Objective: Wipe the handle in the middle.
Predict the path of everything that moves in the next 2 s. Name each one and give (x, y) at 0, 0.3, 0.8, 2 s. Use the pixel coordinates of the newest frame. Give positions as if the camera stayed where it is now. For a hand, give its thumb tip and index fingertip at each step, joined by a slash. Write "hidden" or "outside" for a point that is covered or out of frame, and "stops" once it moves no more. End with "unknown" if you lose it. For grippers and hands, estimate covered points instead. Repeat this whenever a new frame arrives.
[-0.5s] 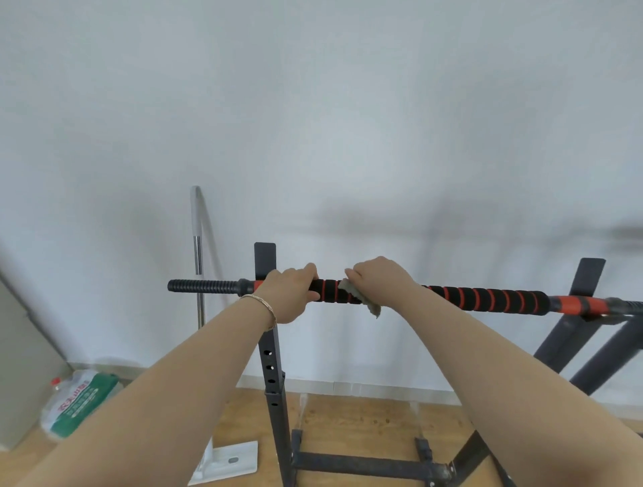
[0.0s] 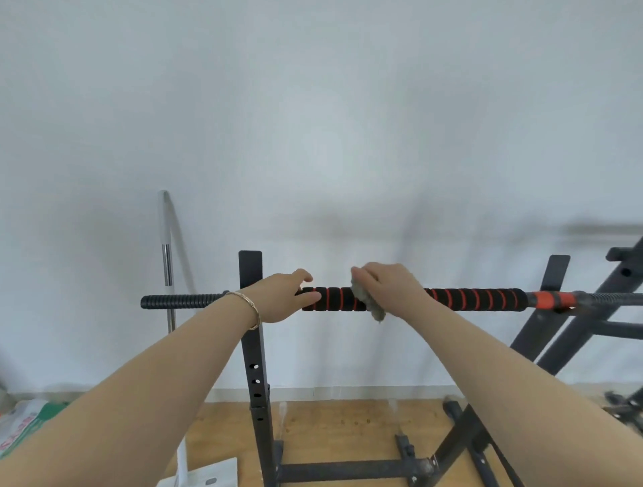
grey-green cleaning cloth: (368, 299) (365, 296) (342, 302) (289, 274)
left hand: (316, 293)/(308, 286) (312, 294)/(305, 298) (298, 290)/(294, 295) (271, 281)/(279, 270)
right hand: (357, 270)/(366, 296) (353, 260)/(362, 279) (321, 274)/(333, 292) (295, 257)/(298, 250)

